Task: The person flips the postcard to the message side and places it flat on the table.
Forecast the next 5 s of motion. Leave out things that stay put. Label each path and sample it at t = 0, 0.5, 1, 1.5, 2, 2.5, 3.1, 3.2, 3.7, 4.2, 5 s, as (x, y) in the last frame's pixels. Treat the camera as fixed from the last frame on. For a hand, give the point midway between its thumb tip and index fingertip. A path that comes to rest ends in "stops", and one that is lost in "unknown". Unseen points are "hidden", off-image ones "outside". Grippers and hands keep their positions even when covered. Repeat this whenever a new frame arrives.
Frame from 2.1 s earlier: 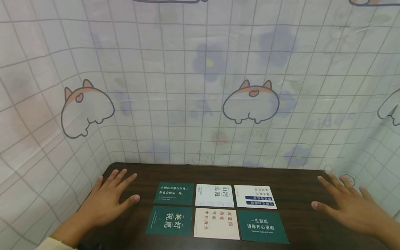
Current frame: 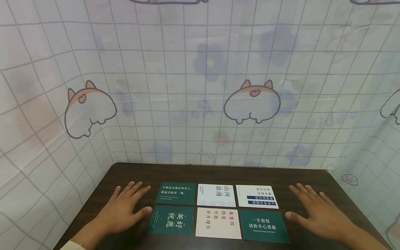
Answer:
left hand: (153, 193) (152, 197) (152, 199) (151, 201) (150, 203) (151, 205) (151, 206) stops
right hand: (284, 196) (275, 200) (268, 202) (260, 201) (252, 201) (246, 202) (238, 203) (238, 204) (233, 204) (228, 204) (222, 206)

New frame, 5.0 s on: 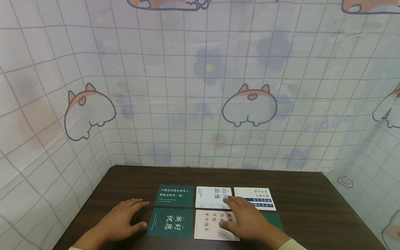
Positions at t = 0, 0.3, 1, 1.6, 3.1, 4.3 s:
right hand: (220, 208) (218, 208) (212, 210) (207, 210) (196, 213) (190, 215)

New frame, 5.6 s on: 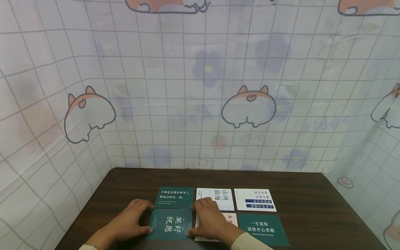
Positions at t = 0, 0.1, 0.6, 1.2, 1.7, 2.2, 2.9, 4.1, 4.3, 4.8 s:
green postcard with four large characters and a white back: (170, 224) (170, 224) (169, 223) (170, 222) (171, 219) (171, 217) (171, 215) (169, 219) stops
left hand: (156, 216) (156, 216) (155, 215) (155, 209) (154, 208) (152, 210) (152, 209) (151, 214) (150, 213) (152, 216)

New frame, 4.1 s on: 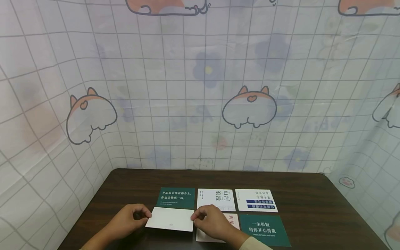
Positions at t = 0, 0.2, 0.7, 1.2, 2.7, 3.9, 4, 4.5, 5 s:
left hand: (152, 215) (152, 213) (153, 217) (153, 218) (155, 225) (159, 220) (161, 220) (170, 219) (175, 219)
right hand: (193, 217) (192, 218) (190, 220) (190, 222) (188, 225) (194, 223) (195, 222) (201, 220) (206, 220)

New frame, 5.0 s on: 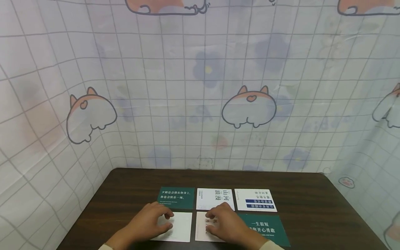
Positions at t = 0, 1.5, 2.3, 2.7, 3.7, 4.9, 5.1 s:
left hand: (175, 218) (185, 219) (191, 218) (195, 219) (198, 219) stops
right hand: (205, 219) (223, 219) (230, 220) (232, 221) (232, 221) (231, 219) (233, 216)

